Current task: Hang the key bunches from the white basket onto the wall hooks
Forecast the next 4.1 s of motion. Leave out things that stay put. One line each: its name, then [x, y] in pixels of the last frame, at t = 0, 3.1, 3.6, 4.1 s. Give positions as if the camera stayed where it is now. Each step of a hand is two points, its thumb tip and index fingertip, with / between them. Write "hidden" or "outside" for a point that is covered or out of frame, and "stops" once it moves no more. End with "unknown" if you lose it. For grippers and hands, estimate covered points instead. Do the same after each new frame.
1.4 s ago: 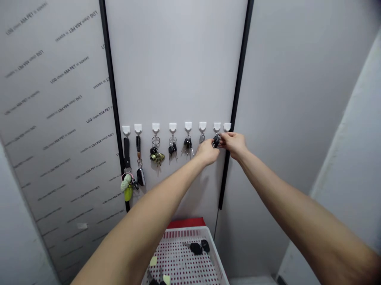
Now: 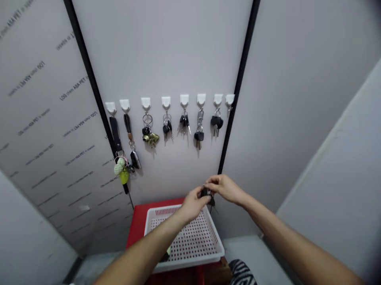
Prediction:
small bunch of black keys: [208, 196] [228, 121] stops
right hand: [205, 185]/[205, 189] [232, 250]/[224, 239] [221, 241]/[214, 230] [173, 240]/[175, 232]

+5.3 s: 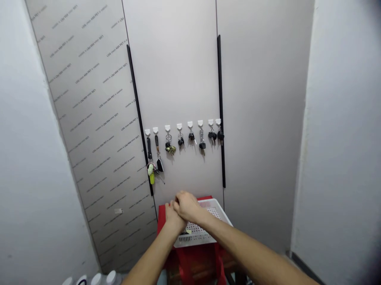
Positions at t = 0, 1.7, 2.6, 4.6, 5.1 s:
black lanyard keychain with green charms: [151, 166] hidden [145, 151] [183, 205] [183, 205]
car key fob with leather strap: [158, 154] hidden [153, 140] [193, 206] [193, 206]
key bunch with brass charms: [170, 146] [170, 146] [166, 135] [206, 208] [206, 208]
black-headed key bunch: [181, 142] [181, 142] hidden [186, 132] [186, 129]
right hand: [175, 203]/[176, 205] [176, 149]/[175, 146] [168, 127]/[167, 128] [196, 130]/[197, 132] unknown

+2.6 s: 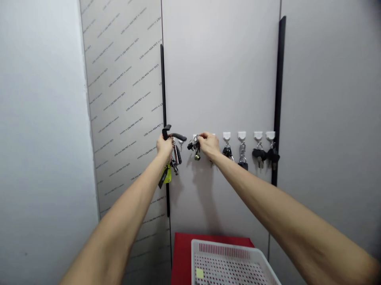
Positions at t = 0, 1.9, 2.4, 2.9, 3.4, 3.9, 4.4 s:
black lanyard keychain with green charms: [167, 162] [210, 253] stops
car key fob with leather strap: [177, 150] [227, 257] stops
key bunch with brass charms: [195, 147] [257, 272] stops
black-headed key bunch: hidden [222, 145] [223, 142] [224, 139] [225, 135] [232, 131] hidden
black and silver key bunch: [227, 152] [221, 153] [217, 152] [213, 151] [213, 151] [224, 144] hidden
left hand: [172, 140]/[171, 136] [225, 147]/[226, 148] unknown
right hand: [200, 137]/[197, 138] [240, 145]/[239, 148] unknown

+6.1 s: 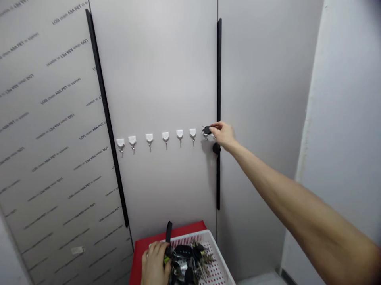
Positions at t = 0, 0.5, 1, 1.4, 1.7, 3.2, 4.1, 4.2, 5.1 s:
black lanyard keychain with green charms: [168, 252] [168, 252] [168, 252] [168, 252] [168, 252] [158, 261] [165, 250] [167, 250] [150, 234]
small bunch of black keys: [217, 149] [217, 149] [224, 135] [198, 234] hidden hidden hidden hidden hidden
right hand: [211, 130]/[211, 129] [205, 195]/[203, 192] [222, 133]/[225, 134] [199, 237]/[200, 236] [185, 200]/[188, 214] [167, 245]/[167, 251] [170, 227]/[171, 231] [171, 227]/[171, 231] unknown

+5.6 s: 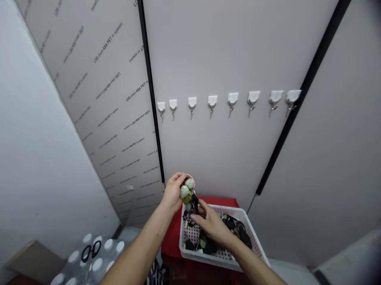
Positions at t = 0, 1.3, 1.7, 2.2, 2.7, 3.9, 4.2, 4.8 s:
black lanyard keychain with green charms: [189, 196] [172, 180] [170, 179] [161, 150] [162, 152] [166, 153] stops
car key fob with leather strap: [211, 218] [211, 218] [211, 218] [211, 218] [211, 218] [207, 216] [201, 215] [195, 198]
left hand: [187, 174]/[187, 178] [179, 160]/[183, 161] [170, 158]/[173, 161] [159, 125]/[160, 126] [158, 142]/[157, 135] [198, 218]/[203, 212] [199, 206]/[200, 201] [194, 185]/[191, 180]
right hand: [191, 216]/[187, 203] [172, 151]/[172, 149] [163, 148]/[165, 150] [158, 115]/[159, 120] [166, 132]/[167, 133] [212, 230]/[204, 222] [209, 214]/[202, 202] [201, 209]/[198, 202]

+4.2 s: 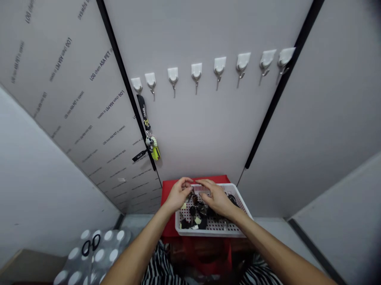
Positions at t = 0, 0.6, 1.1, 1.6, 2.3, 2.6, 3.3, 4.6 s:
car key fob with leather strap: [194, 196] [187, 181] [191, 178] [164, 130] [157, 115] [159, 121] stops
black keys on a large ring: hidden hidden hidden hidden hidden [199, 213] [198, 209] [174, 130]
left hand: [191, 188]/[192, 183] [183, 169]/[180, 164] [187, 179]/[191, 173] [163, 119]/[166, 123] [157, 123]/[153, 117] [187, 183]/[189, 178] [194, 196]/[196, 192] [176, 131]/[171, 126]
right hand: [201, 194]/[194, 184] [193, 191]/[189, 184] [198, 172]/[199, 173] [158, 110]/[164, 104] [164, 110]/[166, 110] [202, 179]/[201, 178] [207, 217]/[202, 211] [178, 120]/[179, 125]

